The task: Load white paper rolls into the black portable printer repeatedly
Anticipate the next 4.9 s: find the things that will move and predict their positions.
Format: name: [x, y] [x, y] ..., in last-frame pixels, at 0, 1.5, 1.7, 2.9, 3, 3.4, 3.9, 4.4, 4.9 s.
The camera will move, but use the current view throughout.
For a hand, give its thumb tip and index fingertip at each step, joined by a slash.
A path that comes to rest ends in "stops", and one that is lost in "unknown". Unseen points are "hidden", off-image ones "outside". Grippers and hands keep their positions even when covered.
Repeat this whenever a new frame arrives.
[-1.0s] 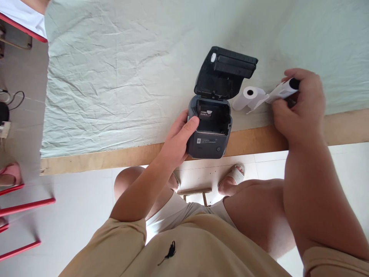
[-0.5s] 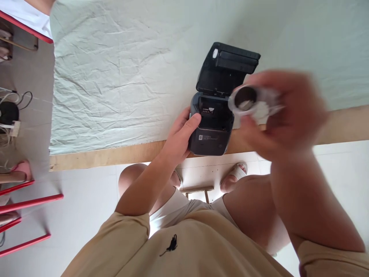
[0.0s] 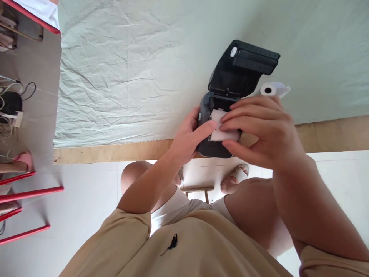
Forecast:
white paper roll with wide core: [224, 125] [218, 137] [221, 139] [281, 102] [292, 96] [313, 86] [322, 85] stops
white paper roll with narrow core: [270, 91] [270, 91] [270, 91] [270, 91] [270, 91] [270, 91] [264, 93] [245, 110] [224, 123]
left hand: [224, 117]/[215, 109] [202, 97]/[210, 116] [204, 98]/[213, 116] [211, 100]/[216, 111] [211, 98]/[216, 109] [210, 98]/[216, 108] [210, 97]/[215, 107] [218, 107]/[214, 105] [219, 114]/[213, 103]
right hand: [223, 130]/[223, 133] [223, 134]/[253, 126] [234, 123]/[260, 120] [249, 117]/[244, 99] unknown

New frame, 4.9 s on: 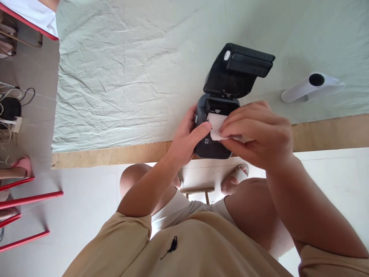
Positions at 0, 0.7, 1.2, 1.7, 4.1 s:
white paper roll with narrow core: [218, 125] [222, 140] [219, 141] [217, 141] hidden
left hand: [214, 116]/[209, 105] [227, 130]/[203, 99] [217, 113]/[212, 105] [203, 97]/[209, 116] [213, 109]/[210, 111]
right hand: [218, 129]/[222, 140] [250, 111]/[249, 91] [221, 125]/[222, 98] [221, 135]/[227, 104] unknown

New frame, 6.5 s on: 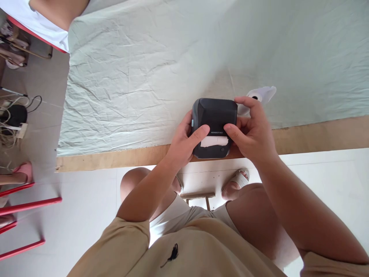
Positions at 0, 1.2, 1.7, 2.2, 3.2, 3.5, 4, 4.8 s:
white paper roll with wide core: [214, 141] [219, 130] [321, 84] [284, 91] stops
white paper roll with narrow core: [255, 98] [255, 98] [255, 98] [255, 98] [249, 106] [251, 106] [261, 100] [213, 126]
left hand: [213, 118]/[210, 112] [215, 119]/[215, 123] [210, 113]/[209, 121] [209, 113]/[208, 122] [206, 112]/[210, 118] [205, 112]/[210, 117] [209, 113]/[211, 118] [218, 134]/[205, 111]
right hand: [219, 125]/[228, 103] [218, 132]/[213, 123] [294, 78]/[306, 77] [263, 102]/[289, 77] [235, 116]/[239, 95] [237, 115]/[240, 91] [241, 112]/[272, 74] [212, 137]/[213, 142]

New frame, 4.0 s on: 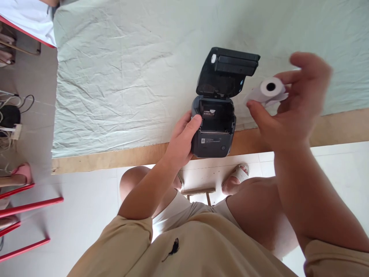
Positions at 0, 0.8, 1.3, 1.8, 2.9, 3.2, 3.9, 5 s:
white paper roll with wide core: [291, 81] [291, 81] [291, 81] [291, 81] [291, 81] [291, 81] [291, 81] [283, 87]
white paper roll with narrow core: [267, 92] [213, 123] [217, 127] [221, 142] [218, 122] [220, 125] [264, 94] [254, 96]
left hand: [207, 109]/[210, 114] [217, 131]/[203, 106] [222, 137]/[197, 99] [219, 134]/[202, 103] [195, 101]/[204, 120] [211, 112]/[212, 116] [203, 105]/[206, 113] [200, 106]/[206, 116]
right hand: [241, 106]/[275, 64] [211, 134]/[212, 139] [239, 107]/[252, 77] unknown

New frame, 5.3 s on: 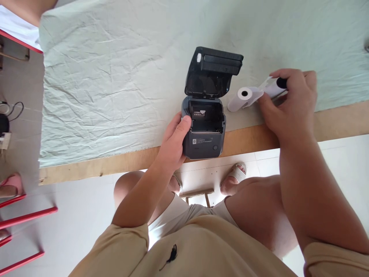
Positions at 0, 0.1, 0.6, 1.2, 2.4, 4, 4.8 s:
white paper roll with wide core: [275, 87] [279, 86] [254, 102] [199, 125] [203, 144] [303, 75] [281, 72]
left hand: [190, 108]/[198, 116] [192, 110]/[198, 117] [196, 111]/[197, 117] [206, 127]/[189, 102] [187, 108]/[197, 113] [193, 110]/[202, 114] [193, 111]/[200, 114]
right hand: [260, 102]/[267, 76] [262, 102]/[272, 69] [235, 110]/[248, 82] [213, 132]/[211, 136] [218, 118]/[232, 135] [240, 88]/[246, 72] [228, 104]/[232, 90]

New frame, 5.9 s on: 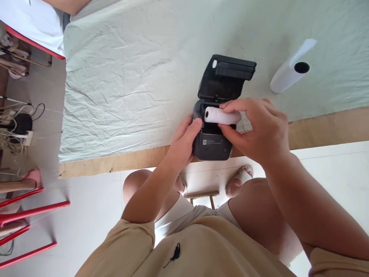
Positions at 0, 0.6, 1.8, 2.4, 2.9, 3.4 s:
white paper roll with narrow core: [222, 116] [216, 124] [216, 129] [220, 145] [217, 143] [215, 137]
left hand: [209, 110]/[208, 116] [206, 112]/[208, 116] [222, 140]/[194, 100] [219, 139]/[202, 105] [197, 109]/[209, 107] [191, 104]/[207, 116]
right hand: [226, 118]/[220, 117] [222, 124]/[220, 134] [257, 114]/[254, 81] [222, 128]/[219, 101] [220, 131]/[218, 99] [227, 126]/[233, 109]

